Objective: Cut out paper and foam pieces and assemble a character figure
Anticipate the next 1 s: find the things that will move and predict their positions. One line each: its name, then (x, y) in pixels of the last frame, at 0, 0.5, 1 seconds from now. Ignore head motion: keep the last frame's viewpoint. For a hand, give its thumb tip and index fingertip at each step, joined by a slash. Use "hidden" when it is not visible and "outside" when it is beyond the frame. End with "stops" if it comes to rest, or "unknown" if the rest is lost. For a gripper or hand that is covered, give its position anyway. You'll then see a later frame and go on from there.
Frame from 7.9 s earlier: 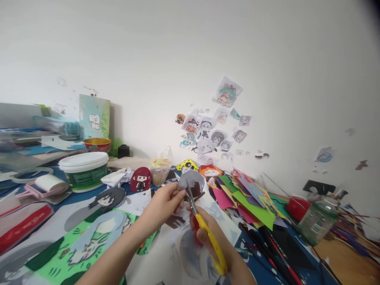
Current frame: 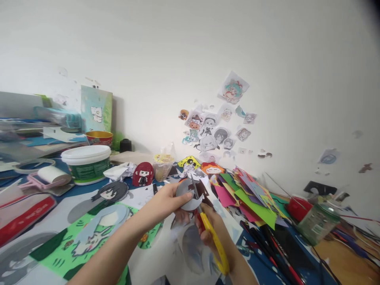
brown sheet offcut: (182, 215) (187, 210) (184, 212)
left hand: (199, 195)/(194, 200) (196, 185)/(193, 188) (197, 189)/(192, 188)
right hand: (202, 238)/(190, 209) (212, 228)/(193, 210) (210, 230)/(194, 220)

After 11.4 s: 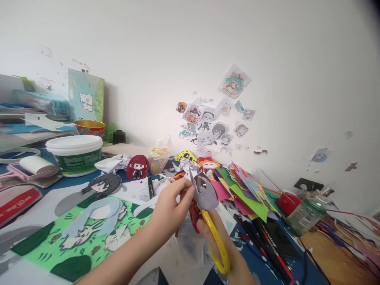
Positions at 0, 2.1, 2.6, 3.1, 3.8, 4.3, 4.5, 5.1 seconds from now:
red and yellow scissors: (202, 214) (203, 221) (203, 216) (203, 210) (188, 212) (197, 223) stops
brown hair cutout with gray paper template: (204, 192) (211, 200) (210, 198) (199, 183) (191, 177) (192, 176) (201, 189) (203, 189)
left hand: (193, 188)/(194, 198) (194, 188)/(191, 200) (196, 187)/(191, 198) (190, 179)/(189, 187) (178, 168)/(177, 170) (189, 177)/(183, 170) (198, 187)/(194, 184) (205, 197)/(201, 194)

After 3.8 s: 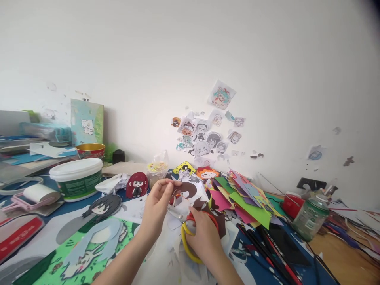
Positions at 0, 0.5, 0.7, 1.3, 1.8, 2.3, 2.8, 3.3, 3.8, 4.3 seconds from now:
red and yellow scissors: (188, 226) (196, 237) stops
brown hair cutout with gray paper template: (186, 190) (188, 189) (198, 201) (200, 201) (200, 201) (201, 201) (197, 205) (203, 202) (194, 205) (242, 231)
left hand: (173, 183)/(173, 184) (185, 190)/(180, 184) (194, 200)/(192, 197) (202, 209)/(199, 206) (201, 207)/(198, 207) (196, 221)/(205, 206) (188, 202)/(191, 198) (162, 192)/(167, 190) (192, 202)/(191, 199) (208, 223)/(207, 227)
right hand: (191, 232)/(189, 208) (201, 211)/(197, 211) (201, 208)/(200, 206) (201, 206)/(199, 209) (202, 207)/(198, 208) (203, 206)/(199, 209) (205, 208)/(205, 211) (215, 200)/(214, 203) (206, 205)/(204, 208) (248, 222)/(244, 227)

